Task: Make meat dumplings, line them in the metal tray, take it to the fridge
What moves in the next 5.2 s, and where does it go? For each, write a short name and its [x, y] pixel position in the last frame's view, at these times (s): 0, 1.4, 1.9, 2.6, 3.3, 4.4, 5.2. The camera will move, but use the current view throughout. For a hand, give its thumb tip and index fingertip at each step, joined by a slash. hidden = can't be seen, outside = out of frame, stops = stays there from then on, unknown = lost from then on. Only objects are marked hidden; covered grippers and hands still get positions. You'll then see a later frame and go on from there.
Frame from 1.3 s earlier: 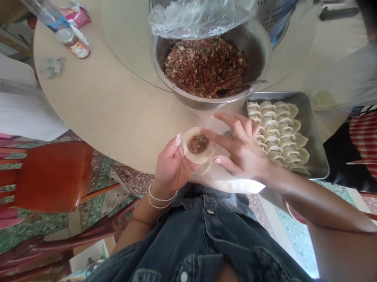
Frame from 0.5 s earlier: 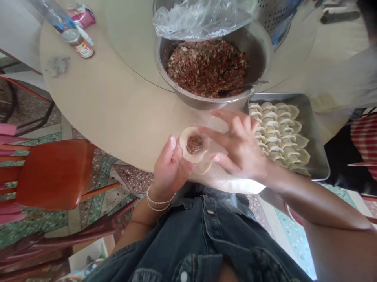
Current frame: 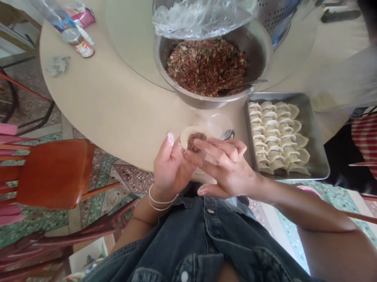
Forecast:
meat dumpling: [196, 140] [212, 154] [213, 154] [214, 147] [216, 141] [219, 147] [224, 145]
left hand: [170, 131]/[200, 123] [192, 138]/[219, 137] [201, 143]/[223, 132] [203, 153]/[220, 135] [227, 166]/[221, 130] [225, 156]/[231, 136] [220, 143]/[224, 138]
right hand: [196, 195]/[187, 155] [219, 165]/[211, 166] [217, 160]/[208, 155] [220, 149]/[221, 141] [218, 145]/[216, 135] [221, 144]/[215, 141] [210, 182]/[218, 136]

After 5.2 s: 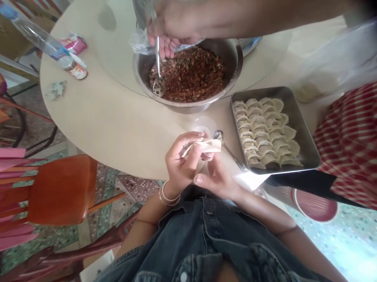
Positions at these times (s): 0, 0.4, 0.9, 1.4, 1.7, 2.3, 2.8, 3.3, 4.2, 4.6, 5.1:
meat dumpling: [203, 147] [207, 149] [200, 146] [206, 148] [213, 157] [216, 163] [233, 180] [296, 158] [306, 155] [310, 153] [303, 157]
left hand: [198, 146]/[202, 140] [204, 147]/[202, 144] [195, 142]/[201, 139] [202, 146]/[202, 132] [204, 149]/[211, 133] [211, 149]/[226, 143] [228, 159]/[253, 163] [211, 156]/[228, 150] [208, 155]/[220, 150] stops
right hand: [193, 183]/[198, 139] [196, 179]/[204, 138] [192, 183]/[211, 137] [207, 165]/[213, 135] [224, 154]/[215, 145] [224, 165]/[226, 148] [234, 182]/[227, 176] [306, 157]/[297, 155] [314, 152]/[318, 159] [316, 149]/[319, 156] [307, 153]/[311, 160]

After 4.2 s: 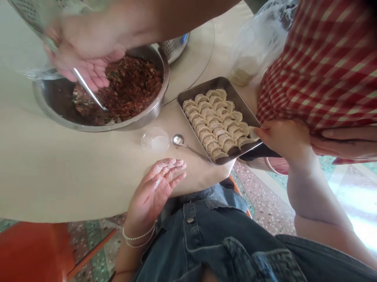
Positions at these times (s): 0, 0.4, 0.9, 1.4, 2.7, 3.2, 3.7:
round dumpling wrapper: [157, 177] [157, 177] [157, 177] [157, 177] [152, 188] [238, 96] [230, 75]
left hand: [160, 173]/[171, 162] [160, 172]/[172, 162] [160, 172]/[171, 163] [144, 171]/[155, 159] [152, 186]/[153, 184] [132, 170]/[128, 165] [119, 165]/[117, 162]
right hand: [258, 129]/[264, 133] [259, 126]/[264, 130] [255, 131]/[260, 135] [255, 130]/[254, 131] [163, 182]/[160, 178] [241, 89]/[232, 87] [235, 68]/[227, 67]

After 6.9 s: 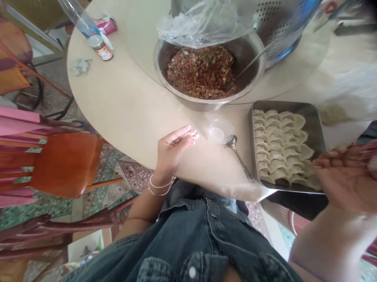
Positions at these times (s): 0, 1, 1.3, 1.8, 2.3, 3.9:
small metal spoon: [239, 157] [239, 157] [239, 157] [239, 157] [237, 150] [240, 125]
left hand: [192, 137]/[189, 127] [179, 134]/[186, 130] [181, 134]/[190, 131] [189, 137]/[189, 136] stops
right hand: [376, 162]/[367, 151] [275, 160]/[266, 157] [249, 170]/[240, 161] [240, 167]/[230, 162] [242, 153]/[242, 152] unknown

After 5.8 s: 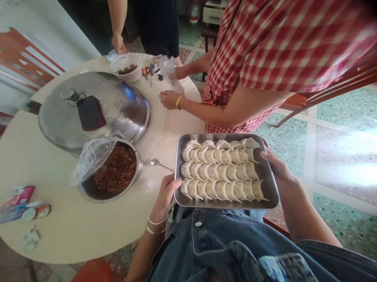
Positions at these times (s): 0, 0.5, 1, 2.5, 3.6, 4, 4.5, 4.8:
meat dumpling: [252, 143] [376, 114] outside [263, 4] outside outside outside outside
metal tray of dumplings: [225, 171] [349, 134] [371, 100] [264, 21] outside outside outside outside
left hand: [180, 185]/[174, 180] [285, 139]/[280, 141] [315, 100]/[310, 106] [252, 42]/[238, 41] outside outside outside outside
right hand: [260, 154]/[248, 146] outside/[374, 127] outside [284, 9]/[272, 4] outside outside outside outside

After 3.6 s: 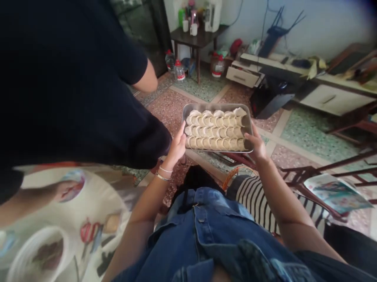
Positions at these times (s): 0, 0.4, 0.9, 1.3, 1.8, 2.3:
meat dumpling: [240, 113] [228, 73] [205, 67] [186, 44] [144, 43] [118, 32]
metal tray of dumplings: [217, 128] [211, 89] [194, 81] [179, 58] [142, 54] [116, 41]
left hand: [186, 134]/[185, 123] [187, 95]/[182, 90] [178, 89]/[175, 85] [170, 67]/[163, 68] [136, 60]/[131, 66] [110, 46]/[106, 49]
right hand: [245, 135]/[246, 119] [231, 90]/[232, 83] [208, 78]/[209, 74] [189, 52]/[189, 49] [148, 47]/[149, 46] [121, 35]/[125, 37]

